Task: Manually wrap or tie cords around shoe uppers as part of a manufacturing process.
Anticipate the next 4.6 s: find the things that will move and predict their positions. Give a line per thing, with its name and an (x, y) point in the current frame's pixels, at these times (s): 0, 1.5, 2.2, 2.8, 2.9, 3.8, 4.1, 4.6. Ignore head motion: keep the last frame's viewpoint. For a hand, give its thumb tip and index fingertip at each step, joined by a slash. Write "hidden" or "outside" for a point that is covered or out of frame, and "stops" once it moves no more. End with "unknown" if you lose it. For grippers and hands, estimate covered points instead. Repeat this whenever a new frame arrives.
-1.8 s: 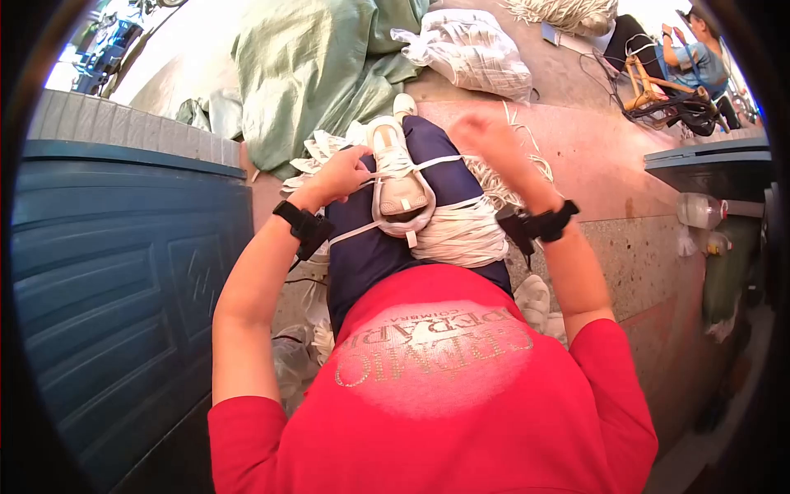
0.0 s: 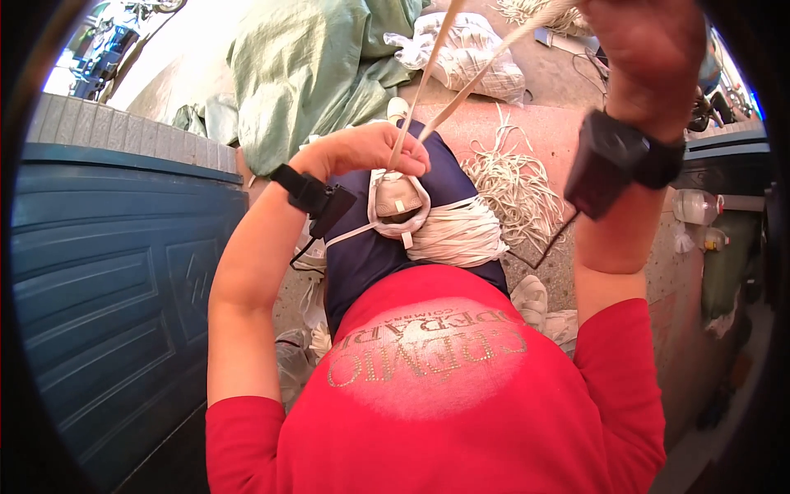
flat white shoelace: (434, 121) (389, 172) (389, 169) (388, 172) (390, 171) (440, 154) (392, 177) (387, 179)
left hand: (418, 166)/(423, 155) (357, 194)/(361, 196) (365, 187)/(362, 190) (375, 196)/(366, 197) (378, 191)/(371, 189) (399, 162)/(396, 162) (361, 180)/(363, 175) (337, 198)/(339, 187)

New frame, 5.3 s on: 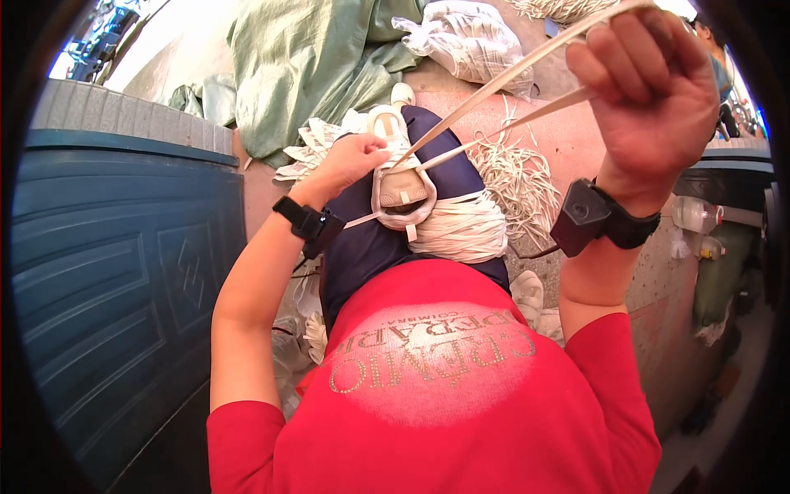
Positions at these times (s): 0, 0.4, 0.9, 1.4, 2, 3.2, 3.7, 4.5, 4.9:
cream sneaker upper: (399, 173) (399, 171) (399, 171) (399, 171) (398, 170) (396, 169) (375, 159) stops
cream sneaker upper: hidden hidden hidden hidden hidden hidden hidden (319, 227) (276, 213)
flat white shoelace: (426, 138) (418, 142) (402, 167) (399, 169) (397, 166) (396, 159) (382, 163) stops
flat white shoelace: hidden hidden hidden hidden hidden hidden hidden (490, 152) (575, 138)
left hand: (385, 154)/(385, 156) (319, 76)/(329, 79) (318, 151)/(320, 160) (362, 188)/(367, 186) (362, 182)/(359, 183) (383, 175)/(383, 173) (295, 191)/(289, 191) (294, 227)/(290, 224) (241, 222)/(238, 223)
right hand: (677, 25)/(685, 79) (637, 15)/(632, 22) (466, 132)/(462, 135) (436, 180)/(435, 184) (427, 177)/(432, 175) (417, 170)/(415, 169) (458, 152)/(463, 145) (551, 122)/(537, 111) (666, 88)/(657, 87)

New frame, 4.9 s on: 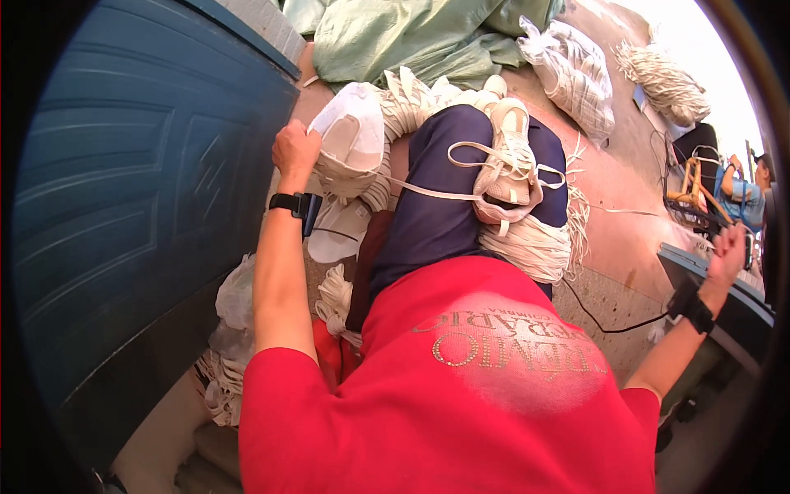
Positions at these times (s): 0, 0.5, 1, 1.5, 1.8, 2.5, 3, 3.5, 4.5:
cream sneaker upper: (349, 146) (404, 170) (449, 180) (450, 172) (444, 166) (400, 159) (396, 189) (421, 163) (508, 176)
flat white shoelace: (642, 212) hidden hidden hidden hidden hidden hidden hidden (660, 214)
cream sneaker upper: hidden hidden hidden (409, 174) (392, 186) (353, 144) (340, 193) hidden hidden
left hand: (306, 139)/(300, 139) (450, 220)/(436, 227) (381, 162)/(395, 167) (387, 154)/(402, 150) (415, 159)/(423, 152) (352, 90)/(340, 114) (359, 122)/(360, 117) (372, 157)/(401, 159) (496, 192)/(468, 172)
right hand: (726, 219)/(721, 214) (424, 162)/(429, 175) (464, 174)/(457, 168) (469, 161)/(456, 158) (458, 159)/(445, 156) (402, 146)/(403, 145) (404, 196)/(392, 184) (439, 163)/(424, 148) (612, 206)/(613, 200)

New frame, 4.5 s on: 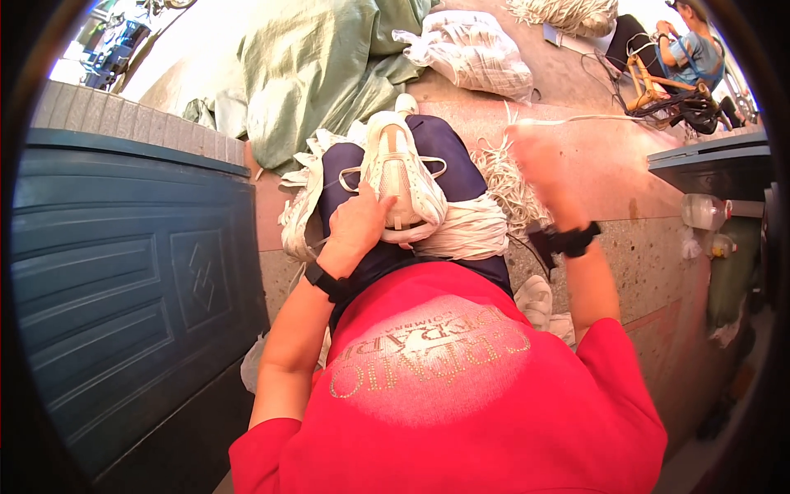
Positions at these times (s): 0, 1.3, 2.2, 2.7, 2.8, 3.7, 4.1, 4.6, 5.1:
cream sneaker upper: (399, 179) (377, 155) (380, 151) (390, 151) (393, 146) (385, 132) stops
flat white shoelace: (568, 120) (376, 134) (383, 131) (393, 132) (414, 186) (394, 169) (403, 127) (402, 188) (415, 177)
left hand: (393, 199)/(365, 194) (365, 158)/(361, 165) (363, 153)/(355, 164) (377, 173)/(365, 174) (386, 171)/(371, 164) (430, 192)/(437, 186) (403, 191)/(418, 186) (384, 173)/(391, 170) (410, 181)/(414, 177)
right hand: (509, 146)/(512, 140) (396, 173)/(416, 166) (396, 172)/(415, 164) (421, 181)/(431, 183) (425, 192)/(427, 195) (384, 161)/(379, 166) (441, 144)/(432, 138) (417, 186)/(415, 185) (422, 169)/(408, 181)

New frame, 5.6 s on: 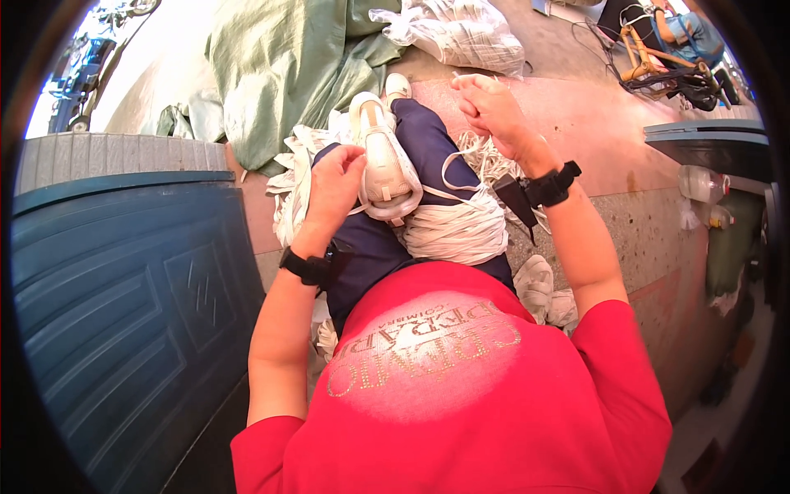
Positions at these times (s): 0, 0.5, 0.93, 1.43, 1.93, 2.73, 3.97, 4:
flat white shoelace: (447, 167) (377, 134) (378, 134) (377, 138) (375, 135) (375, 130) (393, 129) (387, 132)
left hand: (364, 159)/(365, 153) (368, 150)/(359, 139) (372, 152)/(360, 140) (373, 154)/(363, 142) (370, 152)/(360, 142) (372, 139)/(359, 134) (86, 204)/(88, 193) (112, 188)/(114, 175)
right hand: (455, 89)/(444, 93) (389, 131)/(394, 134) (391, 130)/(396, 133) (388, 132)/(395, 136) (386, 138)/(387, 137) (382, 129)/(376, 122) (639, 83)/(632, 80) (610, 83)/(602, 80)

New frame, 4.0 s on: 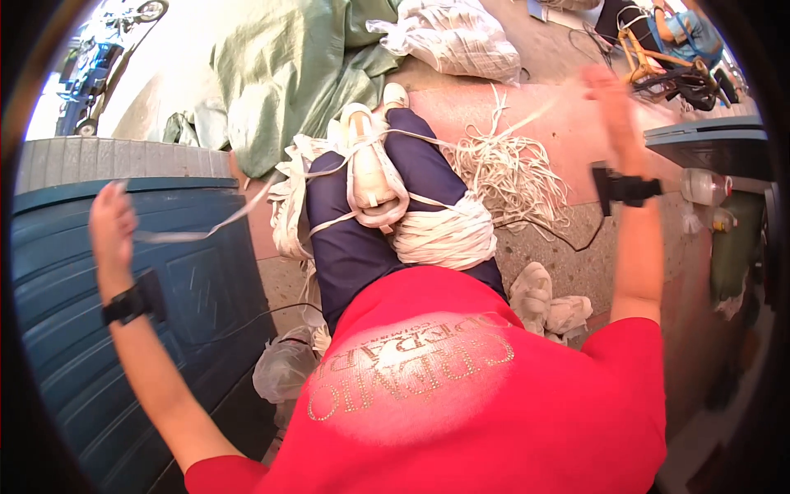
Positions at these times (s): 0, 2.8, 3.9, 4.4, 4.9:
flat white shoelace: (367, 140) (388, 150) (353, 151) (358, 137) (361, 150)
left hand: (117, 191)/(119, 179) (365, 129)/(365, 134) (342, 156)/(342, 158) (348, 144)/(345, 147) (354, 159)/(346, 155)
right hand: (595, 82)/(587, 79) (498, 163)/(495, 161) (355, 150)/(359, 139) (359, 138)/(367, 133) (365, 156)/(371, 155)

